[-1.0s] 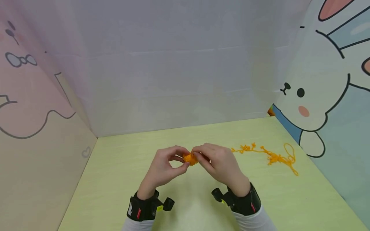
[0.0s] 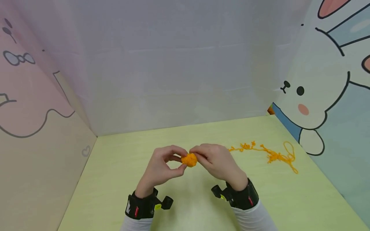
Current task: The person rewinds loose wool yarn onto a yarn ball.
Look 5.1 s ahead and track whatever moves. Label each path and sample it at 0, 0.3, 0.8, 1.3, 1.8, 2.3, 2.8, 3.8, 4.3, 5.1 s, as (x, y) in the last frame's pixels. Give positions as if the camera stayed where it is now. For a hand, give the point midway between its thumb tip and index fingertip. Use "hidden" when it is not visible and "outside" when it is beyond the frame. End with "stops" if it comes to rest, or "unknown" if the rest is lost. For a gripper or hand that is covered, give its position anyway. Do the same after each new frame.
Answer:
orange yarn ball: (190, 160) (185, 152) (178, 144) (181, 147) (186, 155) (189, 162) (186, 157) (178, 142) (185, 158) (185, 164)
left hand: (186, 162) (181, 154) (175, 146) (179, 148) (185, 157) (187, 163) (183, 158) (176, 143) (182, 158) (182, 164)
right hand: (191, 155) (189, 159) (183, 163) (187, 162) (192, 154) (190, 153) (189, 153) (190, 160) (196, 151) (190, 155)

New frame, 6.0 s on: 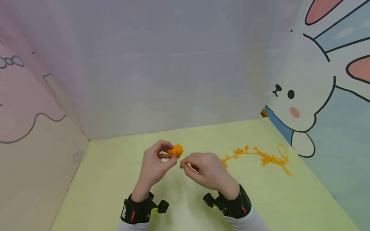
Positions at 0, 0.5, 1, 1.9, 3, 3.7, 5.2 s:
orange yarn ball: (176, 151) (183, 163) (184, 166) (170, 143) (190, 168) (170, 143) (187, 161)
left hand: (176, 153) (183, 165) (181, 167) (168, 146) (186, 169) (167, 146) (184, 165)
right hand: (183, 167) (185, 158) (184, 157) (178, 169) (189, 153) (180, 166) (196, 150)

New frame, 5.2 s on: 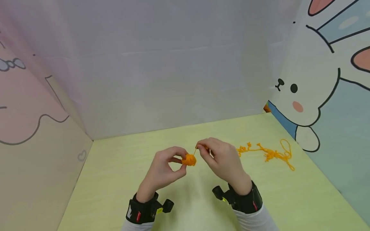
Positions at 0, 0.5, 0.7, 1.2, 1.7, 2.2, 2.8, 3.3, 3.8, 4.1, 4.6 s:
orange yarn ball: (189, 160) (186, 161) (183, 155) (176, 143) (183, 149) (183, 150) (190, 162) (177, 145) (180, 148) (185, 155) (187, 159)
left hand: (186, 163) (185, 161) (181, 156) (173, 144) (183, 148) (184, 151) (189, 163) (174, 146) (179, 149) (184, 156) (186, 160)
right hand: (197, 149) (193, 150) (193, 149) (178, 168) (184, 164) (188, 160) (192, 152) (181, 163) (186, 160) (191, 152) (190, 152)

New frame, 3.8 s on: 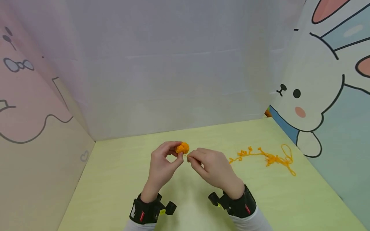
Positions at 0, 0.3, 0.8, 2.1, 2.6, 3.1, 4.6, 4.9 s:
orange yarn ball: (183, 148) (187, 155) (190, 159) (180, 146) (188, 159) (189, 160) (179, 150) (184, 157)
left hand: (182, 150) (187, 157) (189, 161) (179, 147) (187, 161) (187, 162) (179, 151) (184, 158)
right hand: (189, 161) (193, 153) (193, 153) (187, 162) (194, 152) (192, 153) (188, 159) (192, 154)

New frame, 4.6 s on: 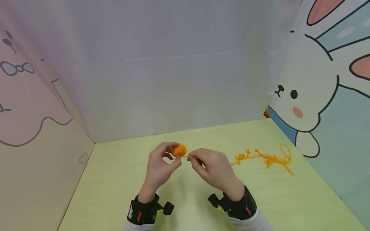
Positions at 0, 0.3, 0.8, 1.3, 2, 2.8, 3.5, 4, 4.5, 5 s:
orange yarn ball: (180, 151) (185, 158) (189, 164) (186, 158) (178, 145) (190, 160) (183, 151) (177, 145) (188, 161) (189, 162)
left hand: (180, 152) (185, 159) (188, 166) (183, 159) (177, 146) (189, 162) (180, 153) (176, 147) (188, 163) (187, 163)
right hand: (189, 160) (192, 155) (192, 155) (188, 159) (184, 163) (192, 153) (185, 161) (184, 166) (194, 153) (192, 154)

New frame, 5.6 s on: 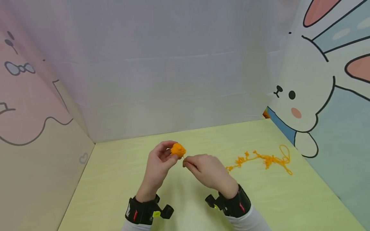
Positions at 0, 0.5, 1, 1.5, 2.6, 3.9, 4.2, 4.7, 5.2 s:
orange yarn ball: (178, 151) (177, 148) (179, 151) (185, 160) (176, 152) (181, 154) (187, 164) (190, 167) (179, 152)
left hand: (177, 150) (174, 149) (176, 150) (185, 161) (175, 150) (180, 155) (185, 164) (188, 166) (177, 152)
right hand: (183, 166) (181, 174) (182, 175) (188, 161) (182, 169) (185, 163) (188, 158) (190, 155) (185, 164)

